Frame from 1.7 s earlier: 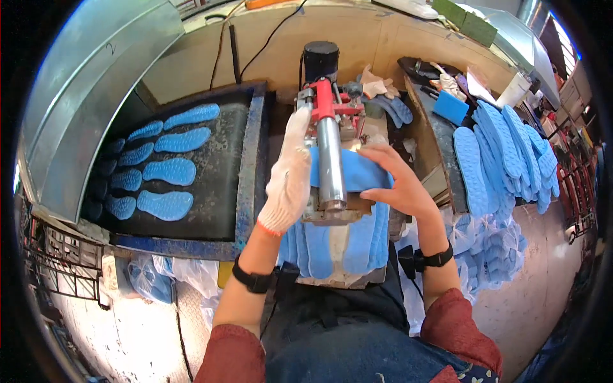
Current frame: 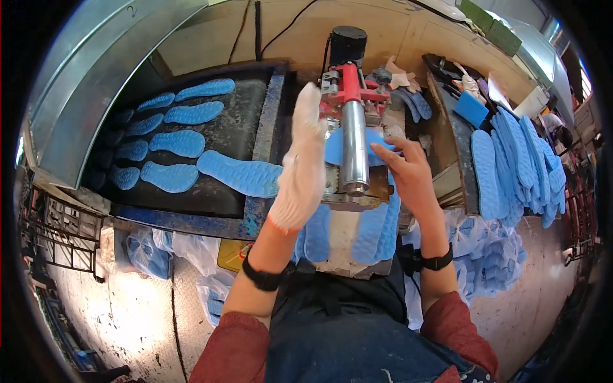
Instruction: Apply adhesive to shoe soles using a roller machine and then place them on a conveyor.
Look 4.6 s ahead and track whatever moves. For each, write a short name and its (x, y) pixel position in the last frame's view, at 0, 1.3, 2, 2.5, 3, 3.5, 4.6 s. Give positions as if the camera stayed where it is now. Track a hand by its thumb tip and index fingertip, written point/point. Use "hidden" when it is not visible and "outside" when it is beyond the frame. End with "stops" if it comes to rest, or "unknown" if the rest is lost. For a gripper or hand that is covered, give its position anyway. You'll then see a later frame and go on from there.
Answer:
blue shoe sole: (364, 148) (260, 134) (243, 134) stops
blue shoe sole: hidden hidden (382, 146) (339, 150) (281, 216) (261, 100) (252, 103)
left hand: (295, 128)/(306, 99) (257, 133)/(235, 129) (275, 149)/(287, 121) (315, 150)/(312, 130) (241, 189)/(271, 179) (227, 93)/(242, 90) (291, 167)/(295, 151)
right hand: (399, 165)/(385, 146) (376, 214)/(386, 200) (414, 163)/(411, 144) (408, 204)/(404, 199) (317, 218)/(330, 202) (350, 227)/(353, 211) (401, 217)/(411, 194)

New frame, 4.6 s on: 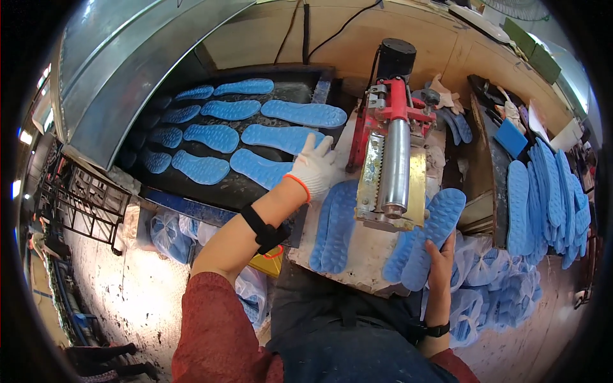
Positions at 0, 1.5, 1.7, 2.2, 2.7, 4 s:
blue shoe sole: (433, 237) (357, 172) (323, 251) (305, 83) (307, 90) (305, 90)
blue shoe sole: hidden hidden (392, 267) (392, 267) (392, 267) (405, 242)
left hand: (327, 178)/(333, 163) (330, 183)/(346, 172) (297, 211)/(329, 209) (284, 69)/(285, 78) (288, 74)/(293, 85) (345, 173)/(332, 152)
right hand: (428, 242)/(442, 220) (410, 234)/(414, 225) (406, 238)/(408, 236) (405, 248)/(409, 241) (405, 250)/(406, 242) (407, 234)/(408, 225)

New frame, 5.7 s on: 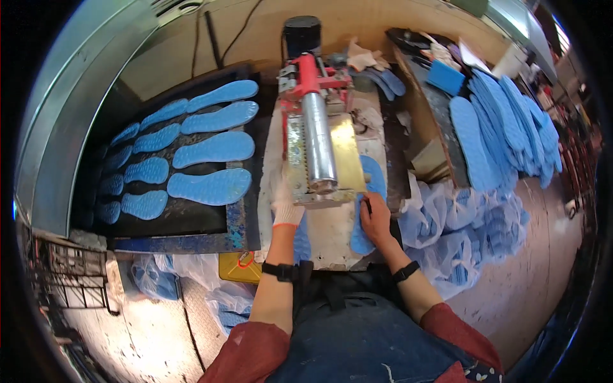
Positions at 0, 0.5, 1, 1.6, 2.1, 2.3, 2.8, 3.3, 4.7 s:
blue shoe sole: (368, 204) (369, 206) (350, 229) (354, 228) (354, 228) (354, 228) (354, 228) hidden hidden
blue shoe sole: hidden (303, 230) (317, 232) (327, 247) (291, 150) (290, 160) (287, 247) (347, 236) (362, 217)
blue shoe sole: hidden hidden hidden hidden (311, 230) (311, 230) (311, 230) (311, 230) (383, 182)
left hand: (286, 181)/(280, 173) (294, 192)/(274, 179) (300, 195)/(288, 179) (304, 218)/(308, 205) (275, 162)/(286, 134) (276, 173)/(287, 147) (269, 235)/(262, 203) (291, 223)/(282, 206) (314, 200)/(307, 193)
right hand: (360, 204)/(362, 193) (361, 204)/(386, 181) (348, 206)/(360, 184) (332, 216)/(335, 212) (341, 208)/(344, 206) (340, 207)/(342, 206) (334, 212)/(333, 208) (346, 218)/(344, 206) (382, 206)/(383, 189)

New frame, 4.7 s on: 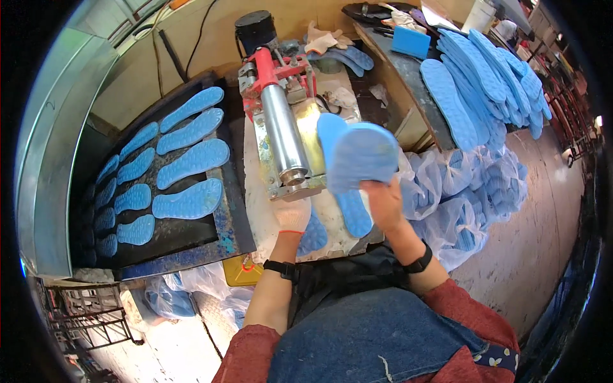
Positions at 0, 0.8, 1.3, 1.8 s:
blue shoe sole: (361, 158) (342, 213) stops
left hand: (304, 188)/(296, 182) (260, 171)/(253, 157) (252, 141)/(236, 130) (245, 115)/(233, 105)
right hand: (368, 183)/(366, 165) (347, 177)/(352, 174) (353, 178)/(355, 173) (354, 182)/(355, 174)

